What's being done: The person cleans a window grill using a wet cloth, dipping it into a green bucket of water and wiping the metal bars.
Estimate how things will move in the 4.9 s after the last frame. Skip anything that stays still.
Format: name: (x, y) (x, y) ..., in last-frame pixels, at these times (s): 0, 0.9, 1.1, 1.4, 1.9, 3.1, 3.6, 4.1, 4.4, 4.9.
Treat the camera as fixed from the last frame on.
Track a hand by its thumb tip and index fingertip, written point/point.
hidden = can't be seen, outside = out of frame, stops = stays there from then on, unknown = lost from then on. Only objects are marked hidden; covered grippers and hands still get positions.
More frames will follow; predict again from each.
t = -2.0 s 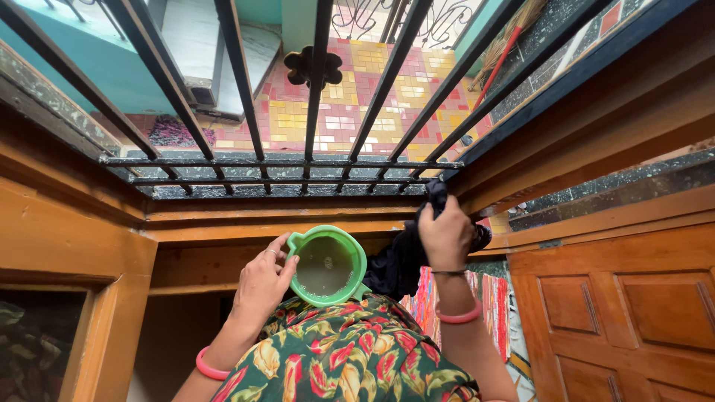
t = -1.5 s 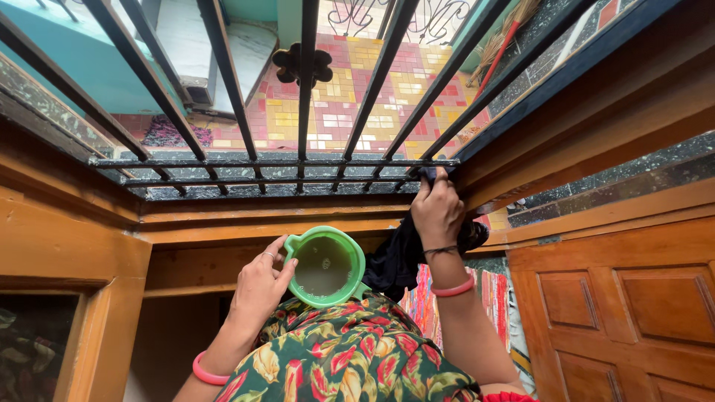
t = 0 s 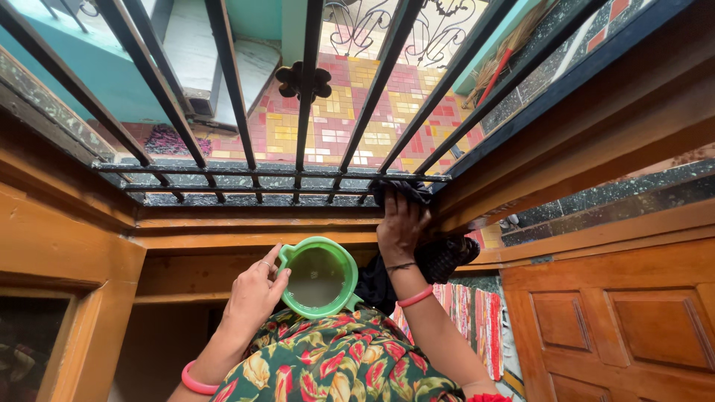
dark navy cloth: (391, 223) (368, 222) (367, 223) (374, 225) (375, 206) (377, 216) (388, 239) (380, 241) (380, 241) (391, 241)
left hand: (287, 272)/(278, 245) (284, 274)/(277, 245) (284, 273)/(275, 245) (286, 272)/(277, 245) (291, 278)/(279, 255) (291, 278)/(277, 260) (291, 278)/(278, 260) (292, 279)/(278, 260) (290, 280)/(278, 262) (291, 280)/(282, 267)
right hand: (387, 208)/(389, 188) (371, 206)/(363, 193) (377, 209)/(369, 194) (385, 223)/(382, 209) (363, 208)/(362, 196) (389, 201)/(379, 185) (397, 180)/(392, 179) (383, 172)/(401, 169) (383, 197)/(397, 190) (407, 192)/(415, 186)

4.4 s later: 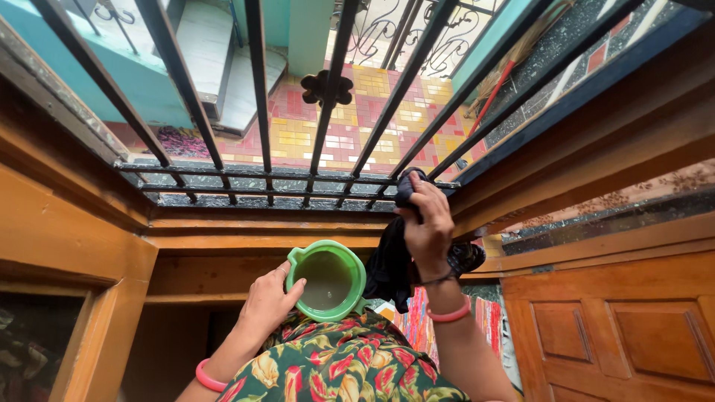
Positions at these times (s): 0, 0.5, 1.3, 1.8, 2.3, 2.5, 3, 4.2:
dark navy cloth: (394, 246) (405, 247) (410, 248) (381, 230) (364, 236) (358, 224) (368, 238) (341, 237)
small green plastic bucket: (326, 280) (328, 281) (315, 277) (308, 279) stops
left hand: (302, 281)/(291, 263) (304, 281)/(294, 268) (286, 281)/(285, 270) (277, 282)/(273, 271) stops
right hand: (399, 203)/(413, 196) (422, 198)/(431, 193) (434, 197)/(453, 176) (378, 209)/(375, 192) (372, 211)/(359, 204) (362, 206)/(352, 188) (392, 206)/(382, 192) (347, 206)/(340, 194)

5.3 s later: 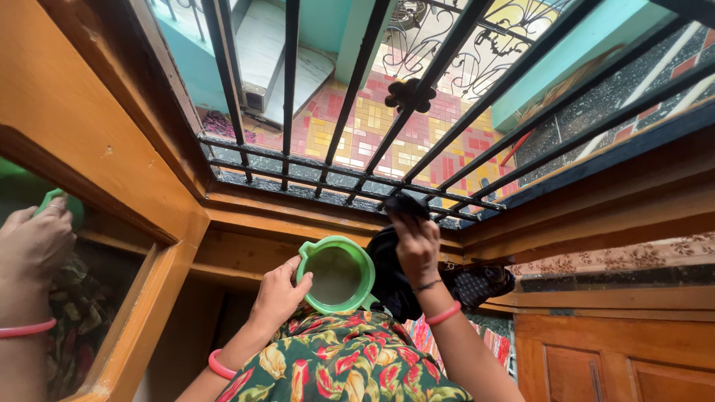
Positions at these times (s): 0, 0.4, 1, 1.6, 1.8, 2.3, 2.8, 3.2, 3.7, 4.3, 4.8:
dark navy cloth: (388, 248) (393, 247) (377, 239) (395, 262) (414, 264) (402, 260) (419, 263) (411, 270) stops
left hand: (311, 274)/(306, 256) (311, 274)/(306, 258) (313, 275)/(307, 264) (313, 274)/(307, 265) (314, 275)/(307, 271) (313, 276)/(308, 259) (313, 276)/(305, 269) (314, 274)/(306, 264) stops
right hand: (410, 226)/(392, 209) (414, 221)/(408, 201) (385, 234)/(387, 216) (418, 255)/(411, 236) (445, 241)/(450, 229) (423, 236)/(423, 221) (443, 235)/(457, 235) (439, 245)/(445, 242) (448, 233)/(452, 230) (444, 227)/(450, 235) (451, 227)/(455, 235)

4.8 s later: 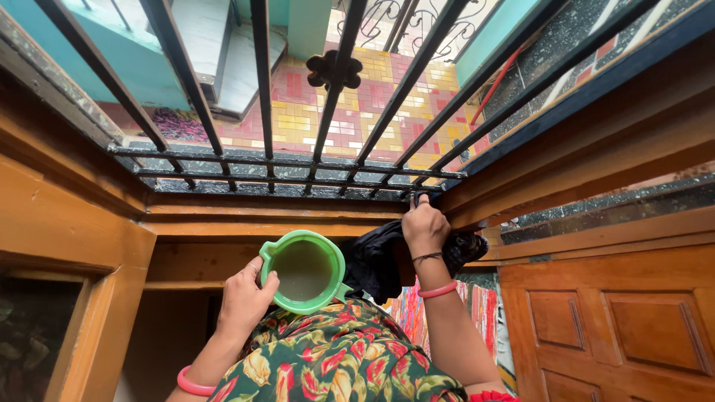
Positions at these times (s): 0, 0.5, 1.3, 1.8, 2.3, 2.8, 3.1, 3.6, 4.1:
small green plastic bucket: (304, 270) (305, 274) (301, 274) (302, 277) (298, 276) (303, 276) (305, 282) (305, 278) (322, 278)
left hand: (275, 273)/(268, 261) (277, 275)/(272, 262) (269, 270)/(265, 261) (272, 268)/(270, 257) (267, 268)/(267, 256) (270, 270)/(269, 258) (269, 265)/(231, 228) (298, 247)/(300, 233) (318, 244)/(319, 225)
right hand: (414, 199)/(420, 207) (415, 205)/(421, 213) (408, 216)/(420, 213) (410, 205)/(420, 209) (404, 206)/(412, 206) (404, 219)/(413, 219) (389, 214)/(402, 210) (392, 216)/(405, 215) (408, 221)/(422, 218)

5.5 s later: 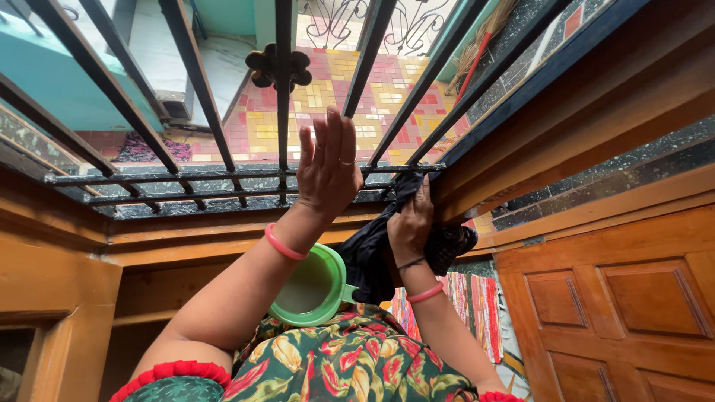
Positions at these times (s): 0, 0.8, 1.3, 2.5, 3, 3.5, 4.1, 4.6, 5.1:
dark navy cloth: (374, 237) (386, 234) (386, 240) (365, 233) (369, 236) (364, 233) (360, 233) (350, 233) (335, 232)
left hand: (339, 148)/(343, 119) (343, 152)/(345, 120) (345, 151)/(348, 118) (365, 172)/(367, 144) (376, 188)/(378, 169) (358, 183)/(362, 165) (349, 203)/(355, 175) (328, 194)/(334, 175) (307, 193)/(312, 162)
right hand: (408, 200)/(411, 177) (419, 188)/(422, 166) (422, 180)/(439, 152) (414, 182)/(416, 174) (412, 184)/(415, 174) (419, 192)/(419, 183) (421, 198)/(423, 187) (402, 203)/(403, 192) (395, 207)/(395, 195)

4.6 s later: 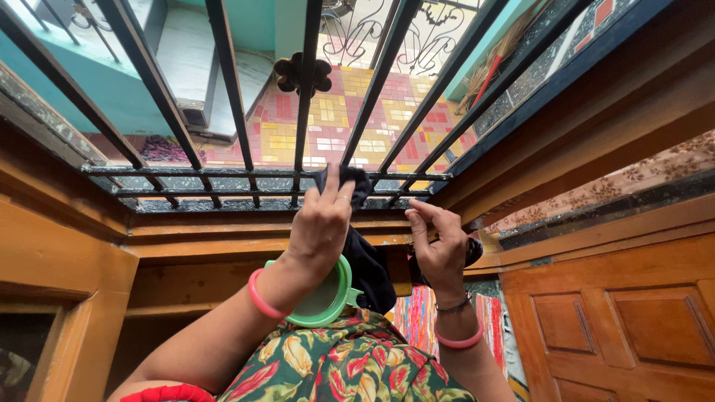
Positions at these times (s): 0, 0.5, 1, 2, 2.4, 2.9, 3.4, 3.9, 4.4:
dark navy cloth: (360, 240) (346, 238) (366, 236) (335, 230) (362, 234) (335, 226) (361, 242) (384, 243) (399, 203)
small green plastic bucket: (317, 293) (317, 293) (317, 293) (317, 293) (317, 293) (317, 293) (317, 293) (302, 286) (289, 292)
left hand: (341, 201)/(348, 183) (320, 198)/(327, 169) (352, 234)/(363, 208) (305, 179)/(297, 167) (369, 241)/(360, 210) (296, 207)/(299, 195) (306, 240)/(295, 220) (285, 256)/(288, 242) (305, 223)/(307, 209)
right hand: (413, 213)/(414, 202) (405, 216)/(406, 205) (396, 221)/(397, 208) (392, 229)/(392, 215) (346, 273)/(375, 223) (321, 219)/(302, 211) (386, 220)/(371, 212) (434, 208)/(450, 197) (448, 132)/(476, 126)

